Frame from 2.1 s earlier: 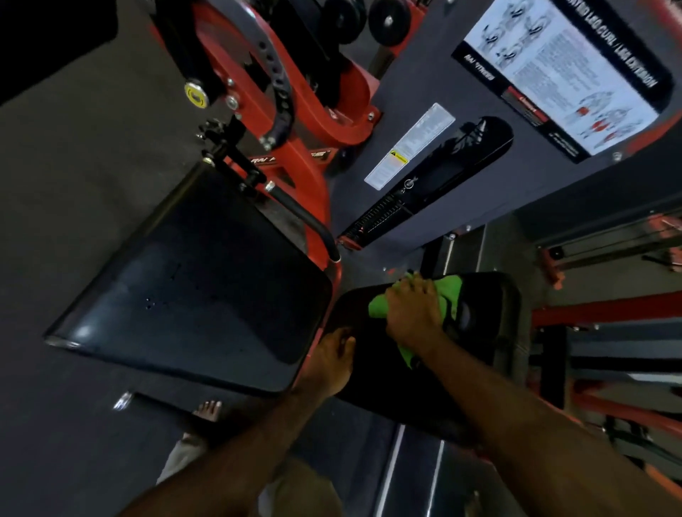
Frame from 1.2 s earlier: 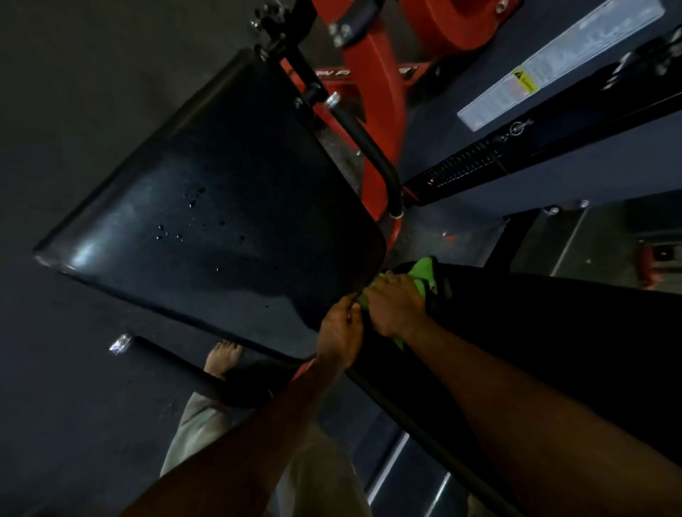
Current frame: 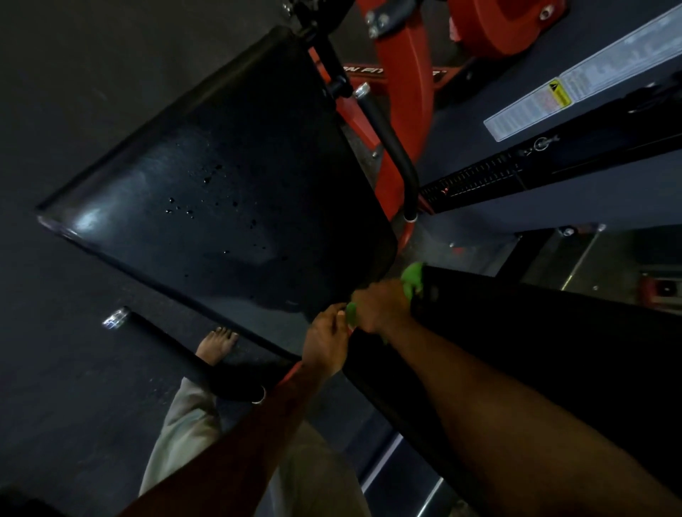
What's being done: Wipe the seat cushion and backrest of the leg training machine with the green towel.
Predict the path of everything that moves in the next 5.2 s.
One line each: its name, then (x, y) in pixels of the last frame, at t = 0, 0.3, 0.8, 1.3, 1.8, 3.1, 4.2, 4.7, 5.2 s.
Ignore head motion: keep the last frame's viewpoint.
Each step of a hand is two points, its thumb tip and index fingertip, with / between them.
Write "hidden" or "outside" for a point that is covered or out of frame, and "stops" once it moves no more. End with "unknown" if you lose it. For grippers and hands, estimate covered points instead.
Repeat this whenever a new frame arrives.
green towel: (390, 296) (421, 273) (456, 280) (458, 307) (387, 331) (382, 318) (417, 334) (549, 314) outside
left hand: (340, 311)/(345, 310) (339, 312)/(344, 309) (366, 300)/(370, 298) (342, 307)/(347, 300) (341, 322)/(347, 316) (334, 320)/(340, 315) (395, 370)/(362, 331) (468, 382)/(421, 328) (598, 445)/(518, 343)
right hand: (357, 313)/(368, 308) (399, 276)/(403, 268) (423, 290)/(428, 283) (400, 318)/(415, 322) (353, 367)/(358, 353) (352, 348)/(357, 338) (401, 372)/(373, 359) (492, 329)/(481, 309) outside

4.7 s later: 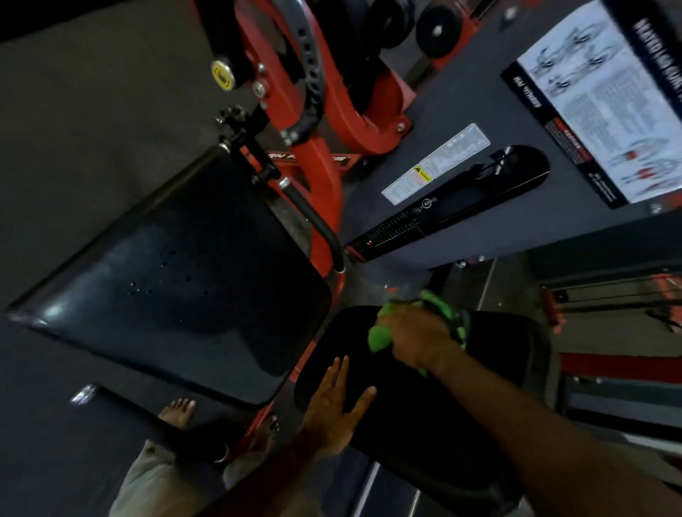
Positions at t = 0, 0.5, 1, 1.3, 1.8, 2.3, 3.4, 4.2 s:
green towel: (420, 328) (537, 340) (551, 384) (554, 393) (545, 454) (541, 471) (491, 319) (557, 448)
left hand: (375, 387)/(345, 357) (432, 399)/(402, 352) (496, 393)/(504, 356) (542, 404)/(573, 389) (560, 389)/(578, 376) (563, 398)/(555, 356) (470, 289)/(457, 304) (558, 427)/(565, 397)
right hand: (387, 346)/(380, 333) (493, 342)/(480, 299) (525, 395)/(557, 344) (543, 378)/(587, 347) (531, 430)/(594, 412) (508, 434)/(572, 402) (478, 303)/(476, 304) (527, 442)/(569, 414)

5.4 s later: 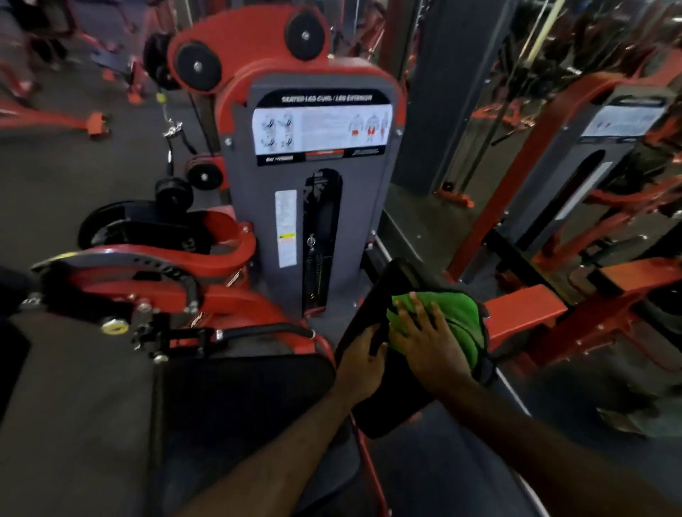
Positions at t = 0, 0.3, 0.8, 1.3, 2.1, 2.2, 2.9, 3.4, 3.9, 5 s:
green towel: (441, 326) (404, 377) (375, 359) (351, 345) (331, 416) (298, 425) (245, 445) (235, 406) (212, 399) (160, 409)
left hand: (385, 346)/(381, 329) (363, 387)/(368, 368) (347, 390)/(348, 381) (334, 401)/(336, 399) (283, 412)/(283, 401) (260, 416)/(259, 404) (173, 445)/(147, 432) (175, 439)/(152, 426) (164, 440)/(146, 434) (164, 442)/(151, 430)
right hand: (408, 346)/(402, 327) (370, 403)/(369, 387) unknown

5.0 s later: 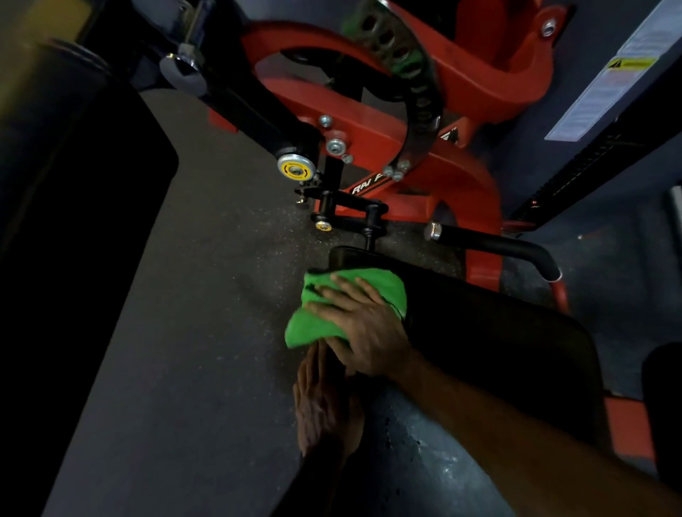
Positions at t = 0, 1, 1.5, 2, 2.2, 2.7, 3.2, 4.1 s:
green towel: (347, 309) (450, 332) (461, 366) (510, 356) (505, 361) (509, 346) (571, 385) (538, 504)
left hand: (350, 368)/(330, 333) (349, 367)/(320, 333) (411, 363)/(401, 323) (440, 356)/(430, 317) (433, 361)/(423, 323) (442, 359)/(430, 320) (436, 360)/(425, 321) (444, 363)/(429, 322)
right hand: (326, 337)/(309, 299) (421, 328)/(447, 298) (441, 383)/(446, 334) (497, 361)/(513, 331) (480, 364)/(499, 333) (494, 363)/(499, 323) (547, 375)/(575, 359) (508, 507)/(531, 462)

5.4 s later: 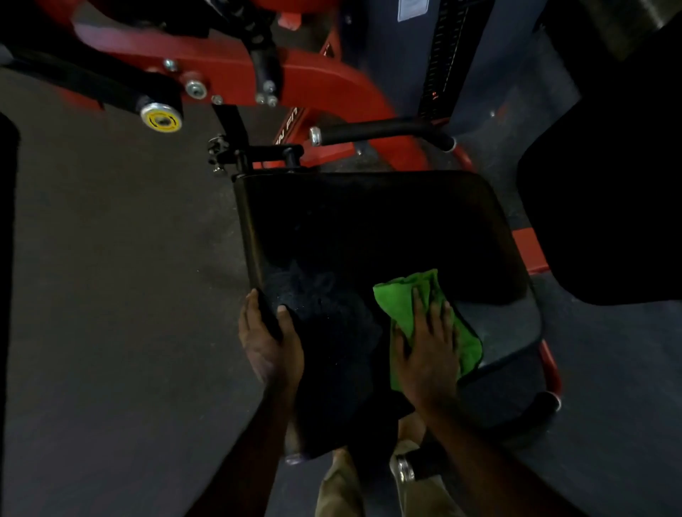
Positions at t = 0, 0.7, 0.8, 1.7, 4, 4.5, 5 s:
green towel: (424, 324) (360, 316) (334, 341) (294, 366) hidden hidden (288, 221)
left hand: (279, 306)/(253, 293) (250, 313)/(251, 309) (247, 317)/(255, 322) (220, 335)/(242, 327) unknown
right hand: (397, 334)/(418, 293) (338, 333)/(349, 286) (307, 373)/(313, 320) (291, 417)/(257, 388) unknown

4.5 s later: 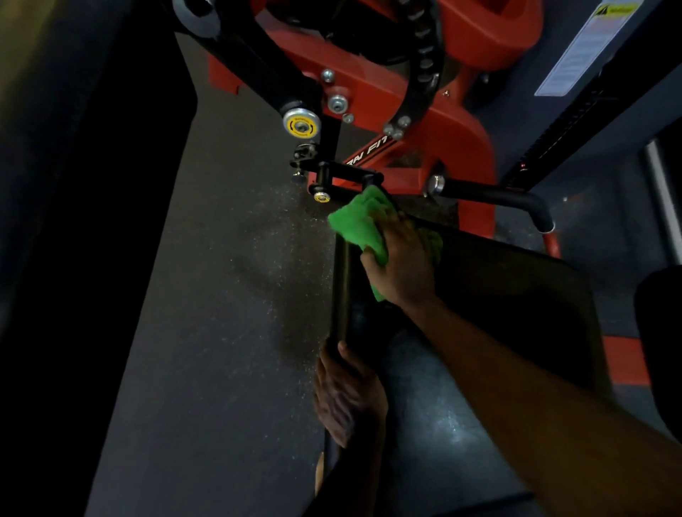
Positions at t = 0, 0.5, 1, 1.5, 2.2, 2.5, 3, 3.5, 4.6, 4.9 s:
green towel: hidden (398, 267) (482, 309) (513, 299) (511, 268) (564, 281) (540, 281) (586, 306) (585, 343) (589, 361)

